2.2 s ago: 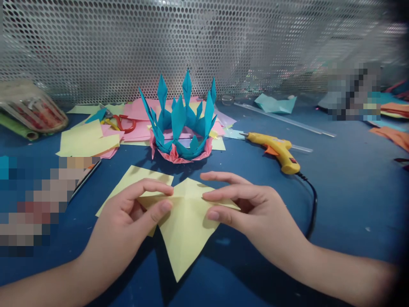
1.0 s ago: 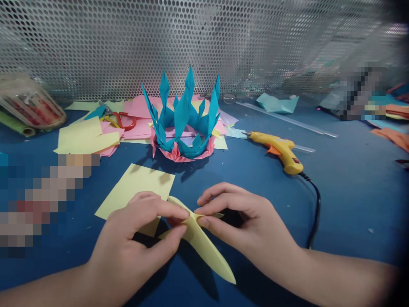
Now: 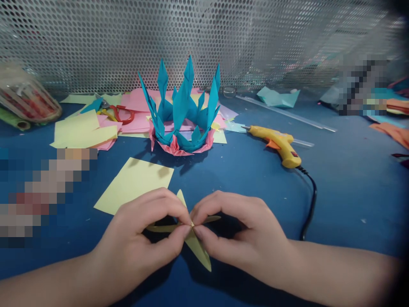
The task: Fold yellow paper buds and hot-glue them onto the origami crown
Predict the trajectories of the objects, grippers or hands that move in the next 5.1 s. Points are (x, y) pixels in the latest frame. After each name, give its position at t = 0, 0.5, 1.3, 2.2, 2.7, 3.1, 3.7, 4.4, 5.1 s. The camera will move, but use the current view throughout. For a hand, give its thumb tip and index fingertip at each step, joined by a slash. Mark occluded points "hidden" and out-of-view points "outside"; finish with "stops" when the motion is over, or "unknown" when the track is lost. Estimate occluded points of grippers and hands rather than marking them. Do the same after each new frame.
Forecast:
yellow origami paper: (192, 230) (190, 230) (186, 221) (189, 226) (189, 226) (182, 215) (189, 229) (183, 211) (189, 200)
left hand: (180, 219)/(190, 233) (183, 218)/(189, 213) (184, 220)/(191, 232) (179, 217)/(187, 231) (185, 226)/(190, 226) (181, 216)/(191, 218) (181, 224)/(182, 242) (187, 216)/(188, 225) (185, 196)/(175, 234)
right hand: (198, 225)/(196, 231) (197, 218)/(194, 225) (190, 234)/(196, 223) (196, 223)/(193, 224) (194, 222)/(194, 224) (190, 217)/(189, 209) (190, 235)/(188, 229) (194, 211)/(191, 219) (194, 201)/(188, 213)

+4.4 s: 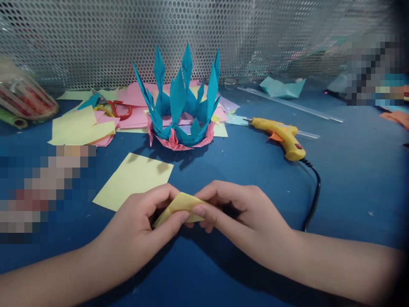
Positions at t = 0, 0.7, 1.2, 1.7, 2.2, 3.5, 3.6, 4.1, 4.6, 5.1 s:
yellow origami paper: (181, 206) (188, 195) (186, 197) (189, 223) (202, 223) (198, 210) (196, 210) (190, 207) (185, 205) (183, 197)
left hand: (186, 211)/(187, 220) (184, 191)/(173, 229) (187, 202)/(168, 228) (193, 226)/(165, 253) (191, 215)/(174, 253) (185, 203)/(185, 250) (183, 204)/(186, 252) (183, 202)/(176, 225) (184, 199)/(175, 221) (181, 193)/(180, 213)
right hand: (193, 206)/(190, 214) (193, 196)/(186, 208) (195, 195)/(193, 218) (192, 212)/(189, 225) (197, 202)/(192, 213) (198, 195)/(211, 210) (196, 197)/(209, 212) (199, 204)/(190, 183) (212, 202)/(184, 206) (208, 199)/(182, 200)

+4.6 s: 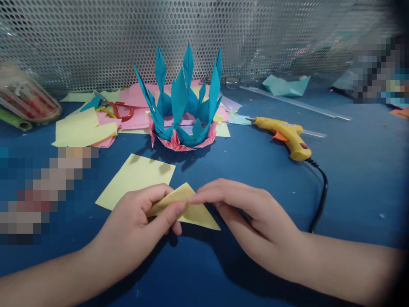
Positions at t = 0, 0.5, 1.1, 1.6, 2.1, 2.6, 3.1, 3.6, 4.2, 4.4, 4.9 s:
yellow origami paper: (188, 207) (185, 198) (182, 202) (183, 210) (181, 211) (182, 213) (181, 211) (182, 219) (190, 203) (190, 197) (192, 200)
left hand: (186, 201)/(177, 223) (183, 195)/(183, 215) (181, 196)/(181, 212) (198, 231)/(175, 232) (189, 221)/(176, 236) (190, 213)/(181, 224) (189, 219)/(180, 232) (187, 224)/(182, 249) (172, 188)/(177, 207) (186, 205)/(192, 211) (188, 213)/(192, 224)
right hand: (215, 204)/(186, 209) (211, 201)/(184, 202) (209, 209)/(185, 205) (199, 210)/(206, 216) (196, 206)/(202, 213) (197, 209)/(193, 203) (198, 208)/(182, 199) (192, 212)/(187, 210) (195, 222)/(205, 231) (193, 217)/(204, 226) (202, 207)/(212, 184)

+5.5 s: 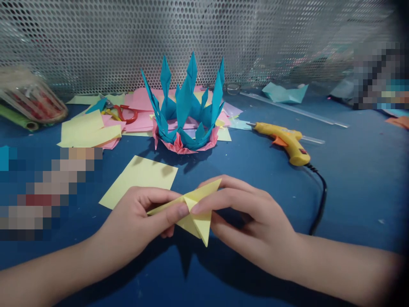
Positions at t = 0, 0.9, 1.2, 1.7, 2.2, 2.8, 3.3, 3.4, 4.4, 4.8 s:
yellow origami paper: (193, 211) (189, 213) (183, 216) (188, 210) (193, 213) (194, 219) (191, 216) (191, 214) (194, 213) (195, 216)
left hand: (190, 210)/(189, 229) (187, 213)/(181, 230) (186, 215)/(183, 229) (195, 204)/(190, 214) (197, 217)/(192, 212) (201, 231)/(207, 236) (198, 215)/(193, 233) (195, 210)/(186, 235) (195, 218)/(189, 230) (193, 220)/(193, 226)
right hand: (213, 212)/(194, 218) (208, 228)/(196, 238) (199, 220)/(195, 224) (192, 226)/(191, 202) (204, 208)/(201, 208) (210, 213)/(208, 224) (230, 230)/(196, 226) (230, 230)/(194, 226) (194, 227)/(194, 236) (197, 218)/(203, 238)

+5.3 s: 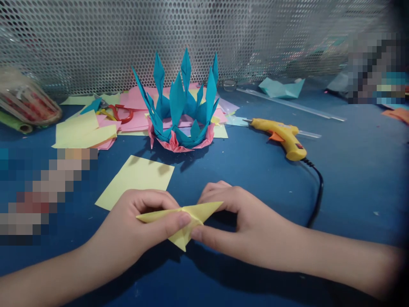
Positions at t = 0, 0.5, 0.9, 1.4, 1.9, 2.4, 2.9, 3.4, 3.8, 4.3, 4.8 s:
yellow origami paper: (186, 222) (186, 224) (187, 225) (183, 223) (183, 220) (192, 217) (182, 205) (180, 206) (180, 207) (183, 199) (192, 200)
left hand: (190, 214)/(179, 237) (190, 213)/(178, 238) (193, 223)/(188, 240) (185, 218)/(176, 240) (186, 213)/(174, 233) (192, 228)/(194, 207) (187, 201)/(185, 172) (192, 222)/(190, 185) (191, 220)/(194, 186) (185, 207)/(184, 180) (186, 214)/(188, 213)
right hand: (188, 232)/(192, 240) (181, 231)/(197, 243) (182, 239)/(204, 243) (184, 234)/(194, 241) (202, 219)/(217, 235) (210, 215)/(203, 223) (196, 213)/(194, 219) (191, 212)/(198, 209) (190, 209)/(194, 192) (192, 212)/(183, 193) (188, 221)/(181, 210)

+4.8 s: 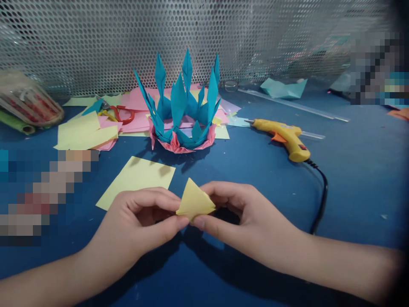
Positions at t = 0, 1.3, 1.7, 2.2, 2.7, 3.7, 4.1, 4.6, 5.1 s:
yellow origami paper: (194, 201) (200, 212) (202, 200) (194, 213) (188, 216) (189, 224) (188, 225) (186, 232) (191, 218)
left hand: (188, 216)/(190, 215) (188, 220)/(192, 230) (193, 217)/(197, 225) (193, 217)/(197, 213) (186, 205)/(191, 223) (190, 214)/(191, 223) (194, 223)/(195, 230) (190, 222)/(193, 233) (193, 215)/(198, 208)
right hand: (190, 223)/(182, 212) (192, 223)/(187, 221) (193, 217)/(190, 183) (203, 209)/(200, 207) (205, 216)/(191, 229) (209, 240)/(203, 259) (188, 224)/(179, 214) (187, 229)/(190, 238) (189, 217)/(193, 217)

